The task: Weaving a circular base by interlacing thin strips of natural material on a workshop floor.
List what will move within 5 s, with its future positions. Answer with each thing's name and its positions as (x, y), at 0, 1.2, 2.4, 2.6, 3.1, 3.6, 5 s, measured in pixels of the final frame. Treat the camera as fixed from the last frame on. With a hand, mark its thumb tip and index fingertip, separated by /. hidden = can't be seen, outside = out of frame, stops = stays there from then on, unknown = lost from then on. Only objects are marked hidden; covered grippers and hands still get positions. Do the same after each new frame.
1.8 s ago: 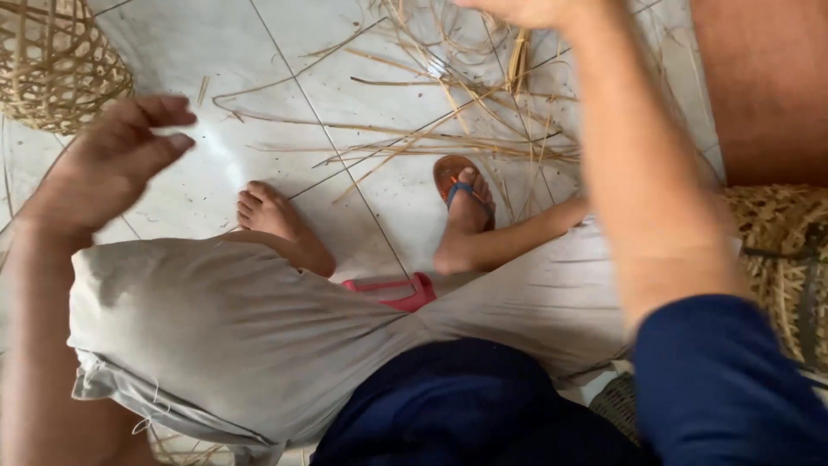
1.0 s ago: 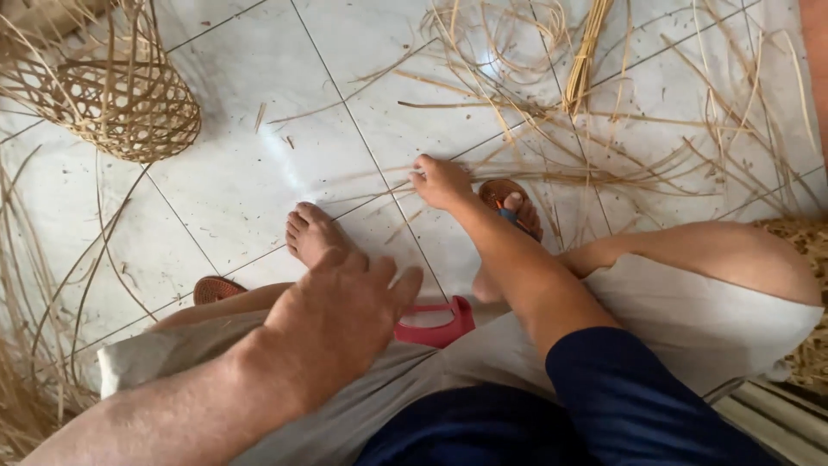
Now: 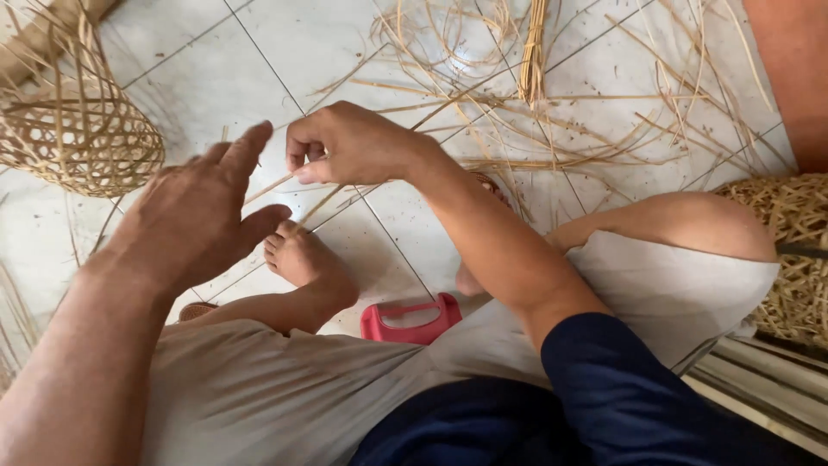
thin rattan strip: (298, 173) (265, 124) (224, 185) (129, 174) (136, 190) (104, 200) (275, 173)
left hand: (288, 214)/(267, 116) (175, 171)/(189, 154) (284, 172)/(254, 177) (265, 160)/(250, 158) (223, 147)/(234, 126) (249, 131)/(215, 118) (256, 186)/(246, 206)
right hand: (305, 177)/(303, 172) (310, 126)/(296, 96) (302, 140)/(299, 154) (313, 138)/(304, 137) (308, 114)/(336, 149) (372, 76)/(407, 101) (291, 156)/(282, 146)

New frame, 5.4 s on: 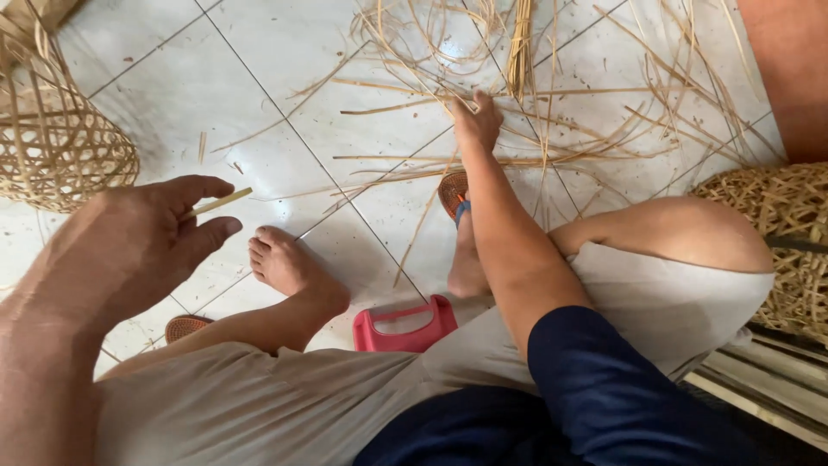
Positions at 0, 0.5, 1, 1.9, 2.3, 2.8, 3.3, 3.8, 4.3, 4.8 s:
unfinished open-weave basket: (62, 149) (62, 149) (62, 149) (62, 149) (62, 149) (62, 149) (62, 149) (62, 149) (62, 149) (9, 205)
thin rattan strip: (222, 201) (25, 260) hidden hidden (210, 347) (188, 379) (109, 295) (76, 261) outside outside
thin curved rattan strip: (466, 106) (427, 40) outside outside (457, 72) (458, 65) (334, 193) (290, 240) (287, 188) (283, 111)
left hand: (225, 222)/(228, 190) (212, 188)/(203, 139) (176, 180)/(164, 131) (179, 167)/(223, 182) (319, 236)/(340, 254) (318, 269)/(303, 282) unknown
right hand: (461, 96)/(478, 90) (433, 5)/outside outside outside outside/(471, 9) outside (246, 94)/(252, 105) (296, 243)/(298, 247) (323, 176)/(308, 179) (314, 141)/(302, 144)

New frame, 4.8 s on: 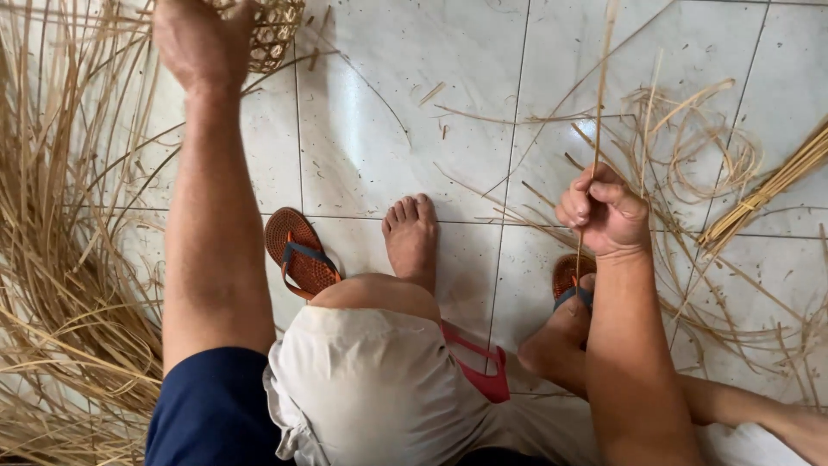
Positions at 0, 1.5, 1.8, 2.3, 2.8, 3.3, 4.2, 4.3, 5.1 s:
unfinished open-weave basket: (261, 26) (186, 31) (204, 79) (202, 64) stops
thin rattan strip: (369, 88) (369, 88) (369, 88) (333, 185) (303, 263) (444, 201) (460, 166) (453, 168) (443, 181)
thin curved rattan strip: (596, 149) (588, 220) (519, 203) (528, 183) (537, 161) (463, 201) (423, 180) stops
left hand: (263, 18)/(220, 3) (168, 56)/(134, 30) (217, 141)/(139, 62) (114, 56)/(111, 69) (216, 243)/(247, 258) (330, 187)/(345, 169) (426, 192)/(419, 197) (421, 195)/(416, 199) (402, 202)/(398, 197)
right hand: (595, 190)/(588, 187) (589, 180)/(581, 175) (509, 182)/(503, 181) (529, 173)/(525, 177) (550, 158)/(551, 156) (465, 213)/(461, 210) (435, 196)/(430, 197) (432, 199)/(427, 197) (445, 209)/(439, 200)

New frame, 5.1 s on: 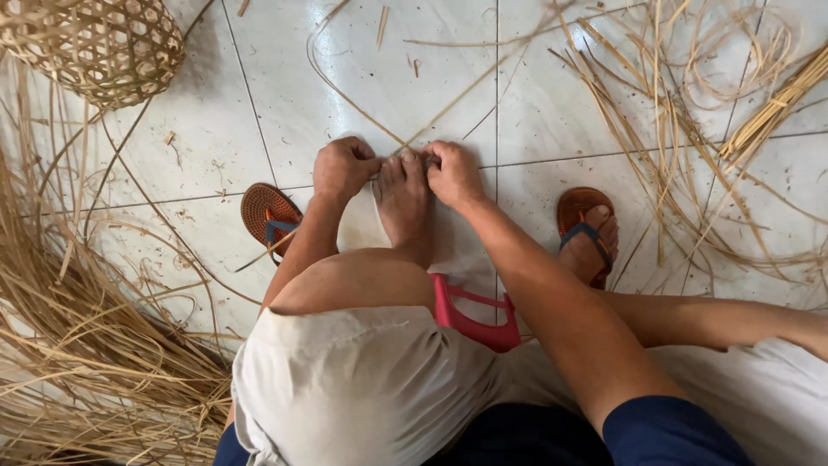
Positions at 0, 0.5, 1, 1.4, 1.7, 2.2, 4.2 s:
thin curved rattan strip: (395, 138) (403, 144) (403, 143) (411, 146) (407, 143) (406, 138) (403, 205)
left hand: (380, 162)/(375, 157) (385, 170)/(372, 171) (371, 163)/(370, 162) (387, 140)/(403, 131) (390, 146)/(393, 139) (322, 95)/(337, 55) (580, 234)/(644, 181)
right hand: (429, 162)/(421, 153) (439, 190)/(426, 168) (441, 182)/(435, 172) (441, 185)/(439, 176) (435, 178)/(434, 172) (451, 186)/(444, 181) (730, 305)/(690, 274)

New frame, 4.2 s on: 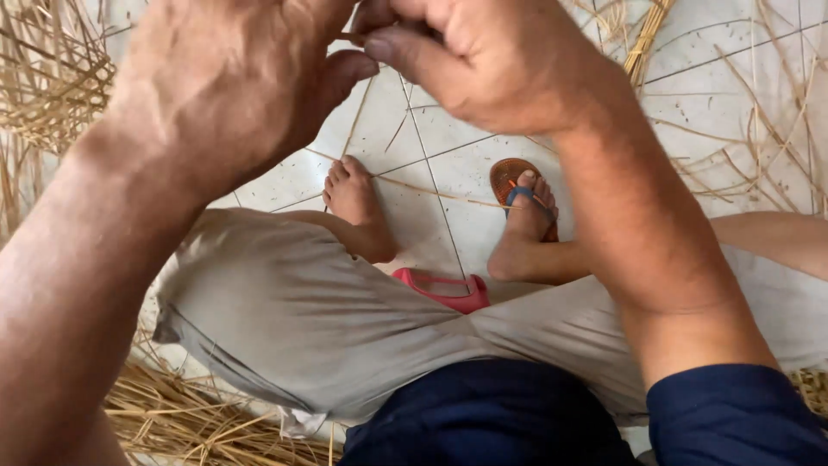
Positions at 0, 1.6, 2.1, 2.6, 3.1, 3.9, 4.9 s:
long thin rattan strip: hidden outside outside (360, 5) (408, 10) (354, 10) (344, 43)
left hand: (353, 67)/outside (278, 29)/(302, 25) unknown
right hand: (381, 31)/(370, 31) (373, 16)/(356, 14) outside (367, 24)/(330, 21) outside/(391, 2) (376, 57)/(366, 82) (345, 83)/(346, 105)

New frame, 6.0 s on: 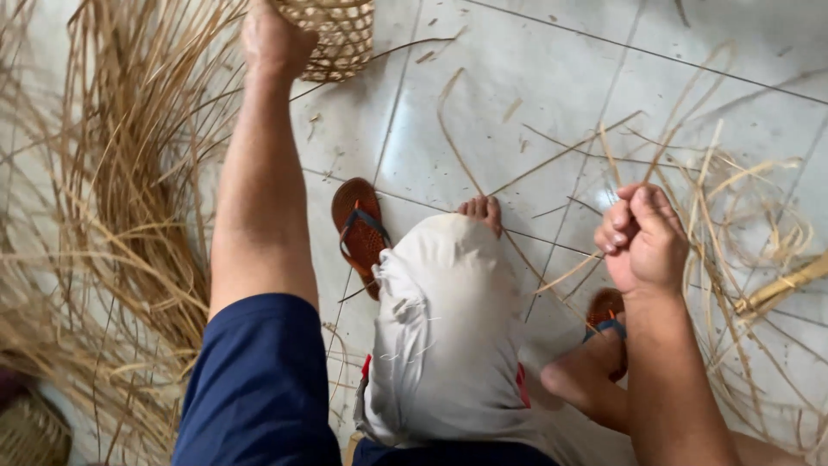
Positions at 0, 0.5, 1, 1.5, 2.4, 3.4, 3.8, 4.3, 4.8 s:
unfinished open-weave basket: (330, 32) (263, 95) (247, 127) (205, 66) (221, 86) stops
thin curved rattan strip: (474, 185) (474, 185) (474, 185) (474, 185) (474, 185) (474, 185) (474, 185) (467, 178) (479, 169)
long thin rattan strip: (657, 155) (650, 158) (631, 161) (639, 161) (612, 127) (500, 171) (492, 171) (581, 143) (492, 173)
left hand: (308, 39)/(277, 5) (262, 122)/(234, 121) (313, 196)/(285, 174) (261, 141)/(219, 110) (543, 50)/(540, 87) (486, 177)/(491, 176) (488, 167)/(488, 169) (451, 132)/(442, 126) (477, 146)/(476, 146)
right hand: (634, 190)/(623, 198) (631, 188)/(619, 197) (616, 193)/(604, 202) (619, 195)/(608, 201) (614, 151)/(604, 140) (512, 190)/(509, 162) (496, 176)/(506, 184) (575, 154)/(574, 160) (502, 179)/(499, 180)

